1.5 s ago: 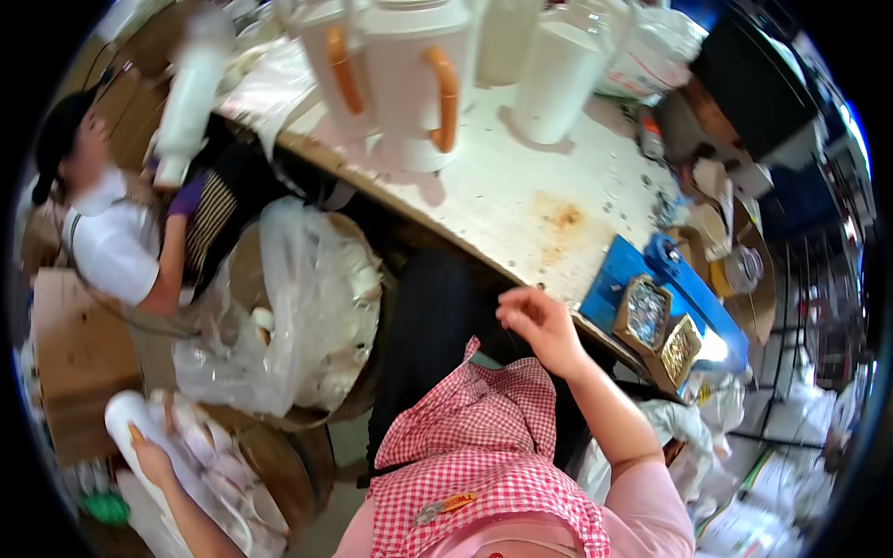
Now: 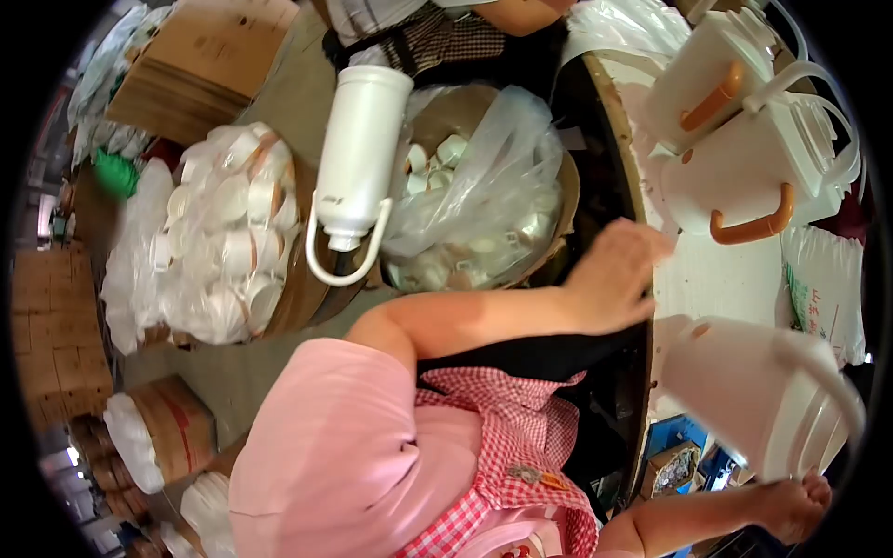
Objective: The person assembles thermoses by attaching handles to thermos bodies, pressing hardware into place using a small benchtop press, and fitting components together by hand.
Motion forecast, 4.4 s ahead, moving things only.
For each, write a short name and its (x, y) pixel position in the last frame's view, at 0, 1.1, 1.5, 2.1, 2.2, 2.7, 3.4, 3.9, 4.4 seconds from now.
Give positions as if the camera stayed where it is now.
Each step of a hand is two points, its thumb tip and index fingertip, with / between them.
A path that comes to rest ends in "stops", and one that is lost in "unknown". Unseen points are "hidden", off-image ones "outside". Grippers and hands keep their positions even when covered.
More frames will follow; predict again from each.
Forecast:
white thermos body with loop handle and side holes: (746, 395) (582, 460) (570, 434) (565, 420) (564, 423) (601, 438) (609, 454) (606, 455) (619, 457)
left hand: (650, 303)/(672, 250) (577, 379)/(598, 346) (584, 379)/(602, 354) (580, 377)/(596, 351) (579, 378)/(597, 350) (587, 372)/(607, 350) (600, 370)/(617, 353) (601, 369)/(617, 351) (615, 378)/(626, 355)

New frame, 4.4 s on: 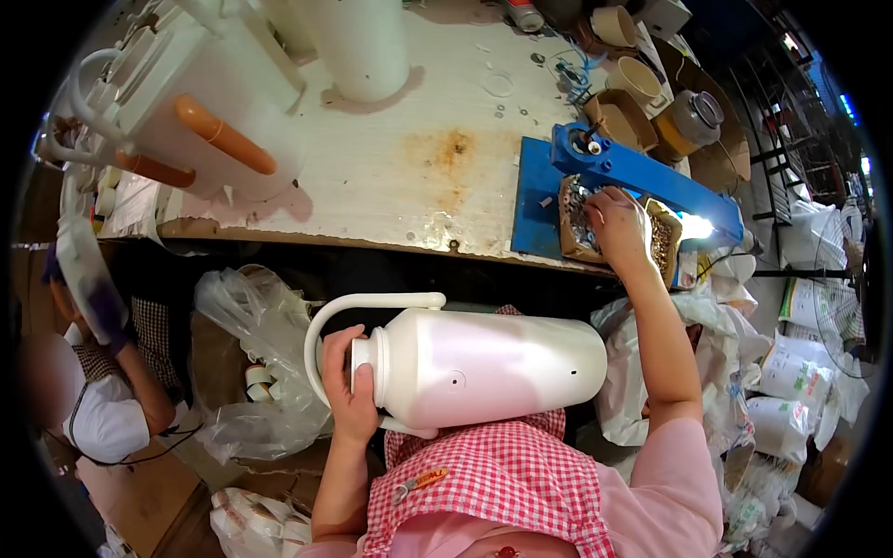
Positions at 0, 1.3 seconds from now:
right hand: (592, 209)/(592, 206) (617, 126)/(616, 127)

